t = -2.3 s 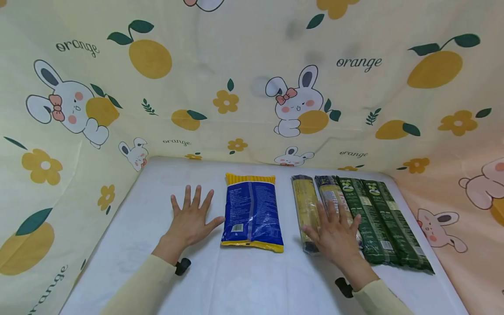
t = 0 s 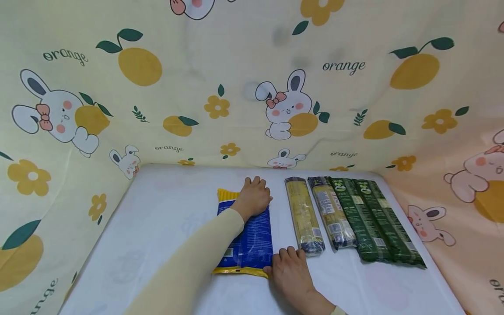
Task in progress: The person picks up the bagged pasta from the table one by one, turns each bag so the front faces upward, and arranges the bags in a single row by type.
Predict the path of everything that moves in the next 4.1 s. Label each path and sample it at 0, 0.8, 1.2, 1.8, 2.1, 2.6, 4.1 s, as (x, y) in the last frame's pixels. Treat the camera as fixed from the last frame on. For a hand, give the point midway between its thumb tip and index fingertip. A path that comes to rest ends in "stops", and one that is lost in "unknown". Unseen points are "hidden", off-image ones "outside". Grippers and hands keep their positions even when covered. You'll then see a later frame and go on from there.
blue and yellow orecchiette bag: (244, 232) (242, 231) (259, 215) (263, 215) (262, 215) (257, 216) (237, 216)
left hand: (273, 197) (265, 188) (258, 168) (252, 167) (255, 169) (252, 169) (228, 178)
right hand: (277, 267) (278, 262) (293, 245) (291, 241) (289, 243) (278, 241) (231, 248)

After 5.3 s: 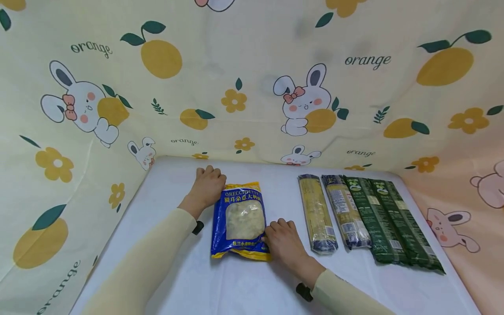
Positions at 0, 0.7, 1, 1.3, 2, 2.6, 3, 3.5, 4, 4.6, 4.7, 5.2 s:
blue and yellow orecchiette bag: (242, 220) (247, 215) (247, 214) (245, 215) (185, 208) (180, 209) stops
yellow La Sicilia spaghetti pack: (317, 214) (317, 214) (317, 214) (317, 214) (317, 214) (315, 213) (309, 214) (287, 227) (287, 229) stops
left hand: (229, 183) (242, 182) (273, 210) (270, 211) (206, 204) (199, 206) unknown
right hand: (271, 239) (274, 233) (299, 227) (317, 223) (318, 220) (316, 219) (308, 221) (288, 237) (294, 241) (308, 251) (312, 255) (309, 264)

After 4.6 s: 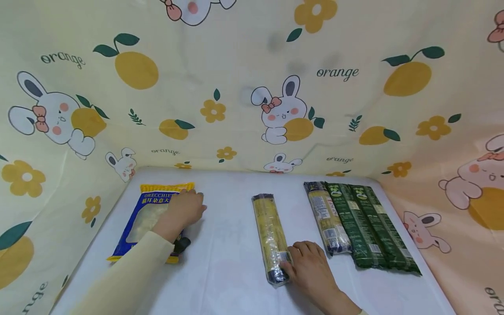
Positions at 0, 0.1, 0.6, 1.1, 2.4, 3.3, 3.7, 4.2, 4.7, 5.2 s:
yellow La Sicilia spaghetti pack: (271, 236) (271, 237) (272, 239) (272, 239) (273, 218) (278, 210) (271, 210) (270, 213) (264, 216) (244, 223)
left hand: (208, 205) (223, 200) (275, 195) (273, 196) (279, 173) (283, 167) (269, 163) (270, 167) (262, 169) (242, 176)
right hand: (290, 257) (293, 262) (291, 271) (290, 272) (288, 260) (286, 252) (290, 248) (283, 245) (277, 251) (259, 257)

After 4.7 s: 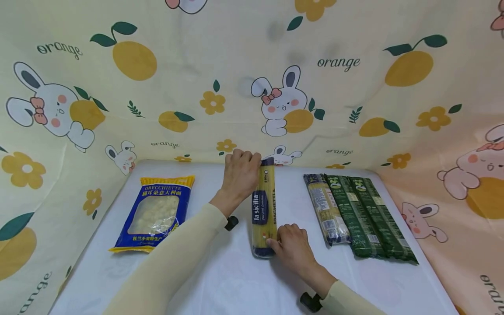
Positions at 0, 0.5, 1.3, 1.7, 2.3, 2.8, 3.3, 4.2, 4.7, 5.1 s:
yellow La Sicilia spaghetti pack: (264, 208) (244, 216) (241, 220) (238, 220) (235, 219) (217, 218) (200, 217) stops
clear spaghetti pack with navy ends: (327, 209) (327, 209) (327, 209) (327, 209) (323, 209) (323, 210) (322, 210) (286, 220) (265, 227) (266, 228)
left hand: (262, 162) (243, 169) (239, 176) (251, 204) (251, 214) unknown
right hand: (277, 243) (259, 248) (256, 245) (265, 239) (323, 210) (323, 211) (322, 211) (286, 227) (264, 235) (264, 235)

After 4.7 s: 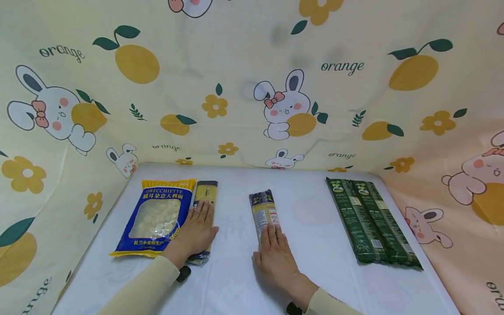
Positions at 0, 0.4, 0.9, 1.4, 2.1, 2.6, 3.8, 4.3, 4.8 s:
clear spaghetti pack with navy ends: (268, 232) (268, 232) (268, 233) (268, 234) (272, 235) (272, 230) (284, 205) (283, 205) (273, 210)
right hand: (266, 239) (266, 240) (268, 243) (288, 255) (290, 260) (289, 261) (295, 243) (290, 245) (290, 245)

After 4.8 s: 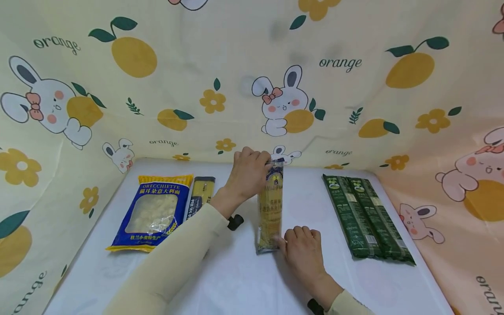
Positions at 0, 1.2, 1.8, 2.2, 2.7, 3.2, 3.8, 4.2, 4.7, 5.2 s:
clear spaghetti pack with navy ends: (270, 207) (263, 210) (253, 218) (252, 218) (250, 221) (250, 220) (229, 216) stops
dark green pasta pack: (350, 215) (350, 215) (350, 215) (350, 215) (350, 215) (350, 215) (350, 214) (344, 215) (337, 216) (295, 224)
left hand: (275, 163) (261, 165) (249, 175) (250, 175) (257, 195) (273, 220) (247, 212) (243, 212) unknown
right hand: (286, 241) (276, 247) (269, 252) (266, 249) (277, 238) (341, 216) (348, 217) unknown

